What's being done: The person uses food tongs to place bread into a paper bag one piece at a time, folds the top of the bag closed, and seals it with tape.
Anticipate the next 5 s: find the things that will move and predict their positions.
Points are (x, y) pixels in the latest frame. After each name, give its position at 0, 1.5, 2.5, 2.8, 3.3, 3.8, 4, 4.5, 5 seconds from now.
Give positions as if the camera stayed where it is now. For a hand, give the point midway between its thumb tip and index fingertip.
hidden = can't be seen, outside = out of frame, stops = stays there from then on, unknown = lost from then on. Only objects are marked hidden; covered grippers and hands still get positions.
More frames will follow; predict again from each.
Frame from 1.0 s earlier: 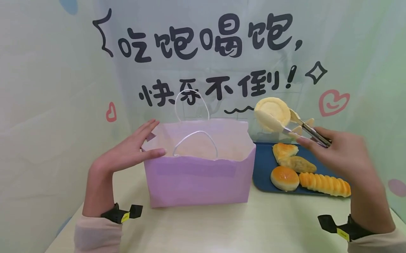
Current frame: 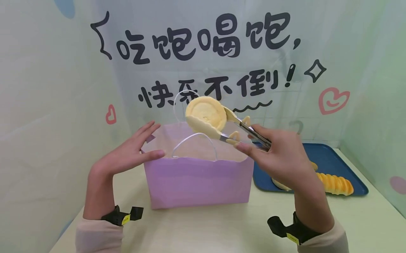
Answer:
food tongs with cream tips: (231, 129) (235, 127) (286, 124) (286, 124) (287, 127) (295, 137) (297, 143) (296, 149) (294, 151)
right hand: (238, 135) (243, 131) (286, 137) (287, 133) (286, 137) (295, 147) (297, 152) (294, 158) (292, 160)

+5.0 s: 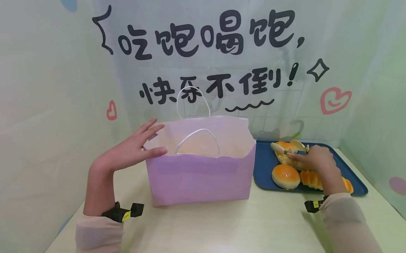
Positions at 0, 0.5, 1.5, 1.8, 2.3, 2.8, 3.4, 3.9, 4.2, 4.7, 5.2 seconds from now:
food tongs with cream tips: (295, 150) (294, 151) (291, 145) (290, 135) (285, 125) (288, 118) (276, 119) (245, 124) (230, 129) (235, 125) (245, 123)
triangular golden bread: (284, 148) (283, 148) (283, 142) (278, 133) (268, 120) (265, 108) (250, 108) (217, 114) (199, 119) hidden hidden
right hand: (293, 159) (291, 159) (293, 153) (291, 145) (288, 129) (291, 124) (282, 127) (252, 130) (237, 133) (242, 131) (252, 129)

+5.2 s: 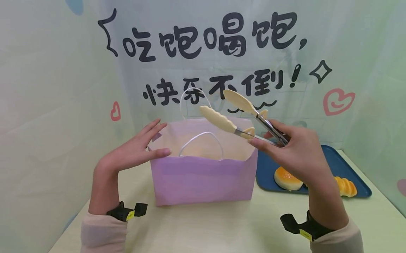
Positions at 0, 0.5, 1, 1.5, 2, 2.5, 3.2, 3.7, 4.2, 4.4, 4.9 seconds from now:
food tongs with cream tips: (247, 124) (281, 124) (303, 129) (297, 139) (306, 158) (307, 159) (310, 158) (309, 151) (308, 137) (305, 132) (298, 125)
oval croissant bread: (301, 159) (301, 159) (301, 159) (301, 159) (301, 159) (301, 155) (304, 156) (302, 151) (299, 137) (294, 132) (284, 121)
right hand: (254, 130) (284, 133) (306, 138) (298, 145) (307, 164) (311, 162) (311, 161) (310, 153) (310, 141) (308, 137) (301, 130)

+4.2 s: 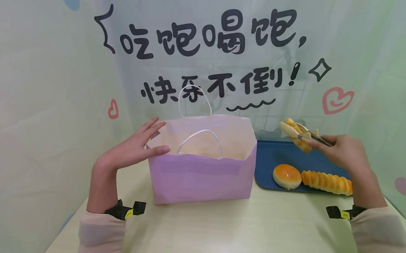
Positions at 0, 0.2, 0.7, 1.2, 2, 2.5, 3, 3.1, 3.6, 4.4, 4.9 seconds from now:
food tongs with cream tips: (307, 136) (304, 131) (298, 123) (277, 116) (239, 121) (238, 122) (251, 118) (257, 116) (286, 121) (302, 149) (302, 170)
oval croissant bread: (298, 136) (294, 131) (283, 120) (261, 110) (224, 116) (213, 156) hidden hidden hidden hidden hidden
right hand: (308, 139) (307, 136) (300, 128) (281, 122) (246, 128) (246, 127) (260, 125) (266, 124) (290, 132) (302, 156) (305, 170)

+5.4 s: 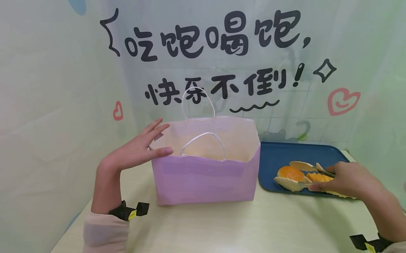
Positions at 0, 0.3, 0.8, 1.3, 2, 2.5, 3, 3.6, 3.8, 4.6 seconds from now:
food tongs with cream tips: (308, 177) (307, 177) (306, 163) (311, 141) (283, 126) (238, 136) (232, 135) (254, 127) (261, 128) (301, 138)
round sesame bun: (291, 178) (291, 177) (286, 159) (284, 132) (251, 112) (209, 124) (204, 148) hidden hidden hidden
right hand: (312, 179) (311, 178) (309, 165) (314, 146) (289, 134) (246, 139) (238, 139) (261, 132) (268, 135) (303, 145)

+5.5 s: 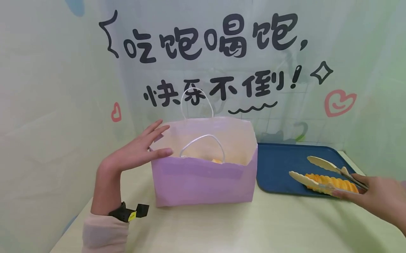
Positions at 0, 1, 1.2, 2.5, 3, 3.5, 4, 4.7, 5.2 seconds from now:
food tongs with cream tips: (330, 179) hidden hidden (262, 127) (232, 125) (222, 125) (259, 125) (318, 133) (340, 144)
long ridged bread: (331, 185) hidden hidden (239, 118) (211, 117) (183, 154) stops

